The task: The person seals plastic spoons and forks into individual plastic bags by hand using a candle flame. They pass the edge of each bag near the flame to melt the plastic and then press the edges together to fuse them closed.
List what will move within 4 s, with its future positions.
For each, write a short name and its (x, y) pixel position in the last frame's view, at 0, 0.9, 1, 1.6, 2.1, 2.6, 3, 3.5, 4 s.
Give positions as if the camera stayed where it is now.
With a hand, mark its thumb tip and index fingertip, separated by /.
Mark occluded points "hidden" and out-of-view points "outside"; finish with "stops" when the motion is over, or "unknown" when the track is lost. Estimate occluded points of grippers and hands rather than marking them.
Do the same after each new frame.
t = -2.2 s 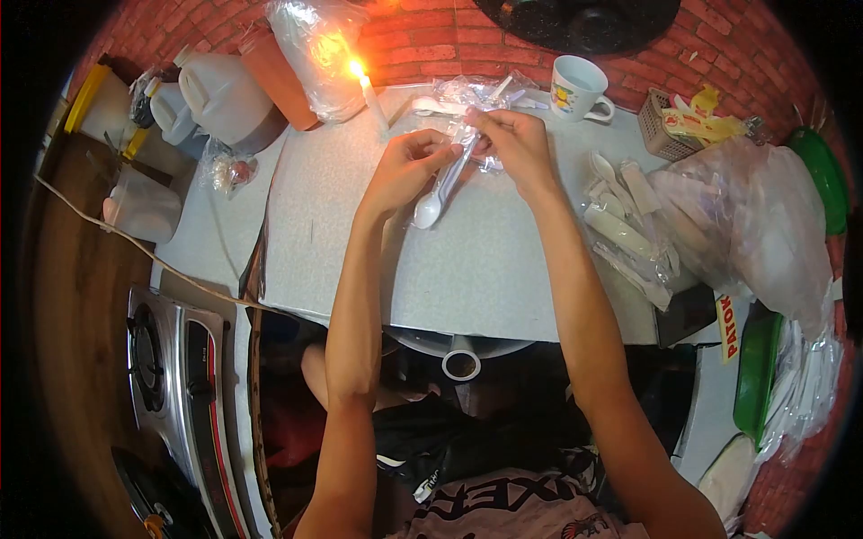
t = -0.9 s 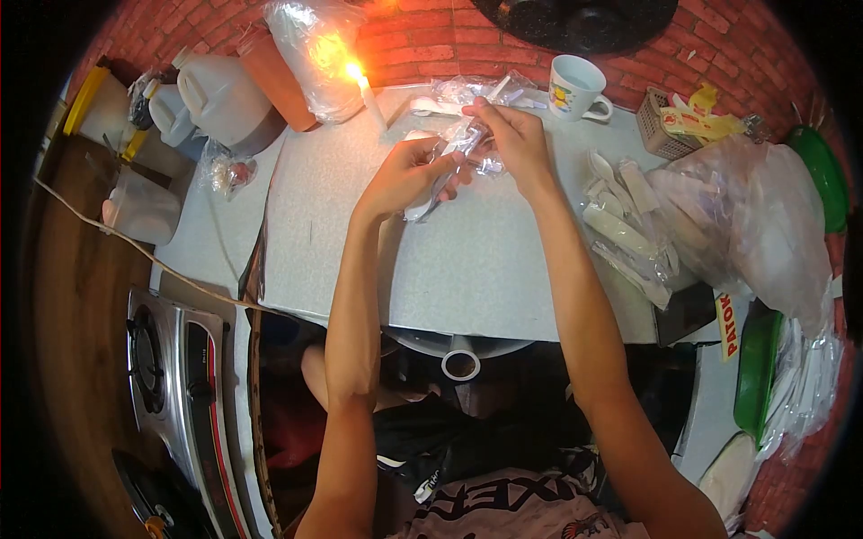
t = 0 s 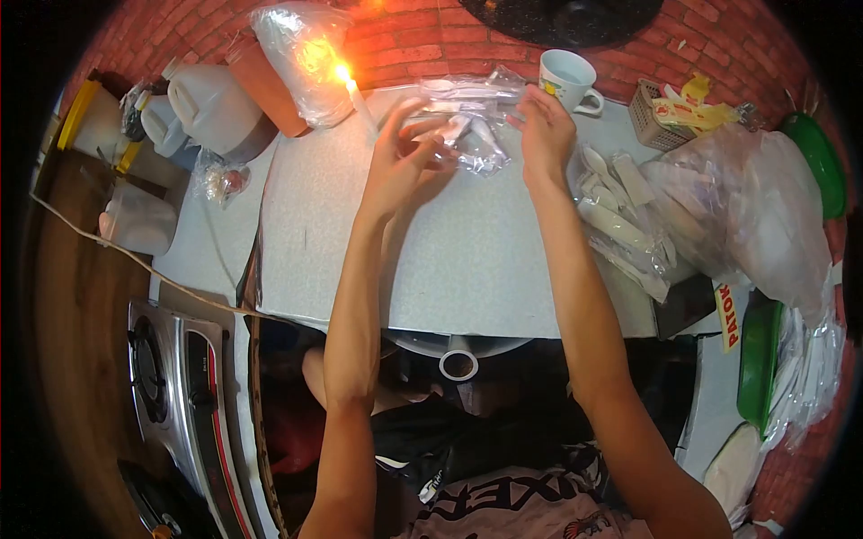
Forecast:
clear bag of white plastic cutlery with napkin: (620, 232) (620, 232) (624, 236) (604, 232) (506, 199) (509, 216) (515, 211) (525, 200) (529, 204)
left hand: (433, 130)/(421, 99) (442, 171)/(442, 178) (455, 181)/(461, 184) (507, 213)/(523, 214) (490, 148)/(500, 164) (495, 149)/(509, 177) (495, 164)/(516, 166) (509, 183)/(517, 172) (527, 218)/(520, 186)
right hand: (530, 92)/(527, 86) (660, 282)/(662, 274) (650, 292)/(656, 282) (627, 286)/(633, 278) (528, 225)/(521, 222) (528, 230)/(522, 227) (532, 228)/(526, 223) (538, 229)/(535, 201) (564, 217)/(564, 200)

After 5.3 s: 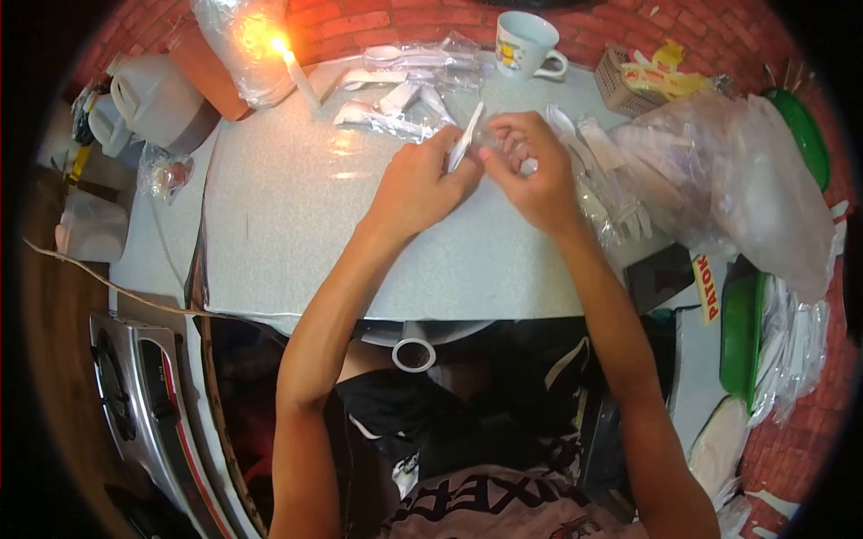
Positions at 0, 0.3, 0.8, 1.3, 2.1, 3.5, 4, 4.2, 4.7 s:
clear bag of white plastic cutlery with napkin: (464, 140) (465, 147) (466, 149) (457, 143) (467, 154) (471, 155) (469, 160) (475, 155) (466, 127)
left hand: (467, 159)/(460, 144) (478, 163)/(459, 152) (472, 163)/(449, 149) (461, 161)/(440, 148) (471, 170)/(450, 166) (466, 166)/(450, 170) (467, 170)/(450, 174) (470, 170)/(451, 174) (457, 134)/(439, 152)
right hand: (490, 151)/(492, 128) (487, 149)/(486, 136) (493, 142)/(495, 135) (478, 155)/(481, 132) (487, 151)/(495, 143) (491, 154)/(498, 147) (490, 159)/(493, 152) (499, 147)/(503, 143) (527, 123)/(521, 119)

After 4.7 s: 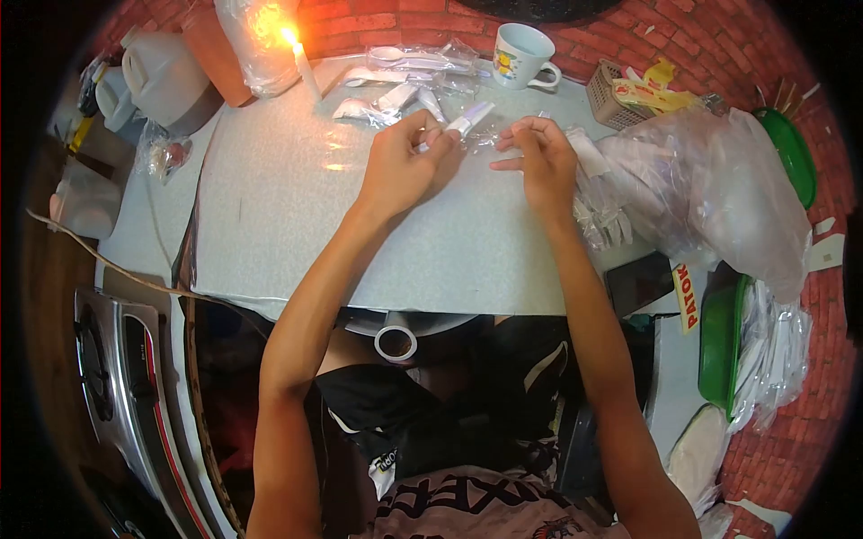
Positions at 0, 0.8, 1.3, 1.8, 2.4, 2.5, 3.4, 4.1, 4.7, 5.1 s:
clear bag of white plastic cutlery with napkin: (460, 128) (450, 119) (465, 126) (449, 130) (450, 139) (448, 139) (428, 140) (477, 213) (463, 222) (465, 225)
left hand: (450, 134)/(432, 149) (466, 130)/(451, 128) (455, 126)/(469, 153) (438, 116)/(455, 146) (467, 130)/(465, 147) (459, 130)/(459, 151) (446, 136)/(448, 144) (478, 145)/(470, 143) (452, 148)/(456, 133) (453, 165)/(457, 154)
right hand: (517, 127)/(512, 124) (481, 139)/(473, 133) (500, 134)/(490, 136) (499, 133)/(490, 135) (485, 136)/(473, 139) (483, 139)/(472, 140) (571, 126)/(558, 107) (493, 146)/(481, 145) (477, 158)/(474, 147) (492, 166)/(485, 159)

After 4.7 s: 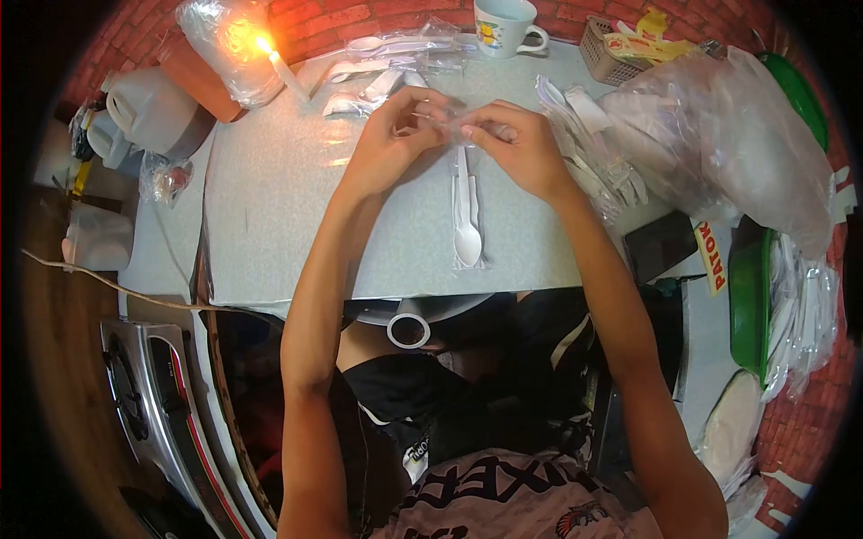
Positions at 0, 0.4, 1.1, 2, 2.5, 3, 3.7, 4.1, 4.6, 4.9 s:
clear bag of white plastic cutlery with napkin: (465, 199) (467, 202) (465, 204) (466, 206) (471, 196) (468, 188) (456, 168) (464, 173) (471, 163) (472, 164)
left hand: (442, 126)/(444, 111) (446, 143)/(449, 131) (440, 155)/(452, 149) (453, 159)/(471, 122) (464, 146)/(463, 111) (465, 137)/(462, 113) (452, 122)/(443, 110) (462, 124)/(455, 111) (432, 96)/(441, 97) (427, 92)/(438, 93)
right hand: (470, 132)/(465, 121) (486, 138)/(477, 132) (490, 153)/(481, 147) (481, 145)/(480, 135) (481, 123)/(474, 109) (480, 127)/(470, 99) (485, 112)/(487, 104) (471, 119)/(470, 110) (487, 109)/(477, 109) (490, 109)/(478, 108)

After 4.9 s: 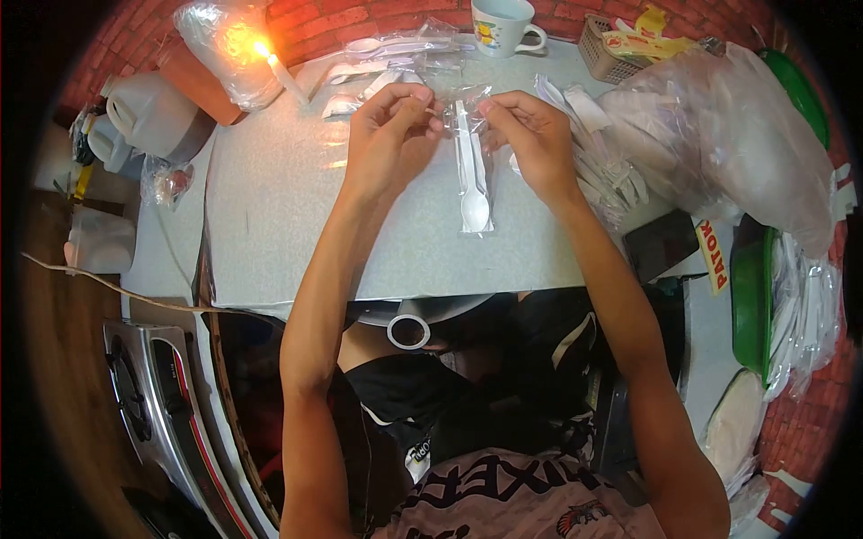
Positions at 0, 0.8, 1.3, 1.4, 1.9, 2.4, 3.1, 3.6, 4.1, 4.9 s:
clear bag of white plastic cutlery with napkin: (471, 164) (462, 184) (465, 177) (467, 174) (467, 173) (469, 173) (463, 177) (460, 187) (463, 191) (352, 116)
left hand: (424, 93)/(435, 94) (435, 102)/(420, 74) (395, 86)/(393, 74) (389, 101)/(394, 86) (424, 118)/(432, 115) (439, 108)/(450, 117) (446, 114)/(449, 126) (439, 106)/(442, 113) (451, 111)/(445, 121) (326, 71)/(326, 66)
right hand: (488, 109)/(476, 109) (468, 129)/(460, 127) (475, 123)/(469, 121) (476, 120)/(469, 121) (474, 119)/(469, 117) (475, 118)/(469, 117) (474, 117)/(470, 122) (465, 128)/(461, 128) (472, 114)/(467, 123) (349, 131)/(356, 137)

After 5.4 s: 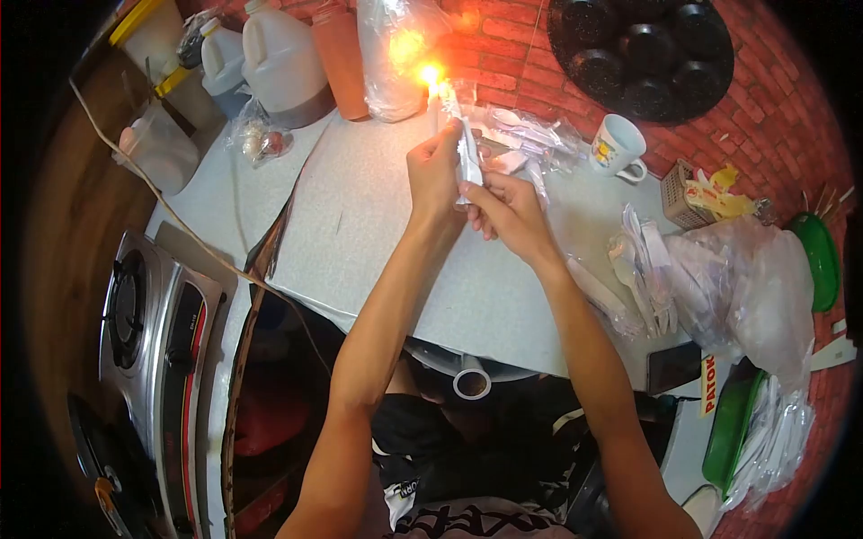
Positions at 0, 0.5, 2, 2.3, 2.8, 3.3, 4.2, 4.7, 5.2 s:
clear bag of white plastic cutlery with napkin: (462, 146) (462, 145) (449, 143) (445, 140) (437, 137) (465, 145) (522, 175) stops
left hand: (457, 122)/(483, 138) (448, 121)/(478, 134) (434, 119)/(462, 131) (431, 118)/(459, 131) (422, 117)/(449, 126) (446, 121)/(470, 134) (526, 165)/(522, 190) stops
right hand: (464, 185)/(468, 205) (461, 186)/(466, 217) (495, 163)/(474, 201) (495, 163)/(477, 199) (495, 163)/(478, 199) (517, 151)/(494, 176) (587, 132)/(556, 137) (597, 134)/(563, 133) (574, 138)/(556, 139)

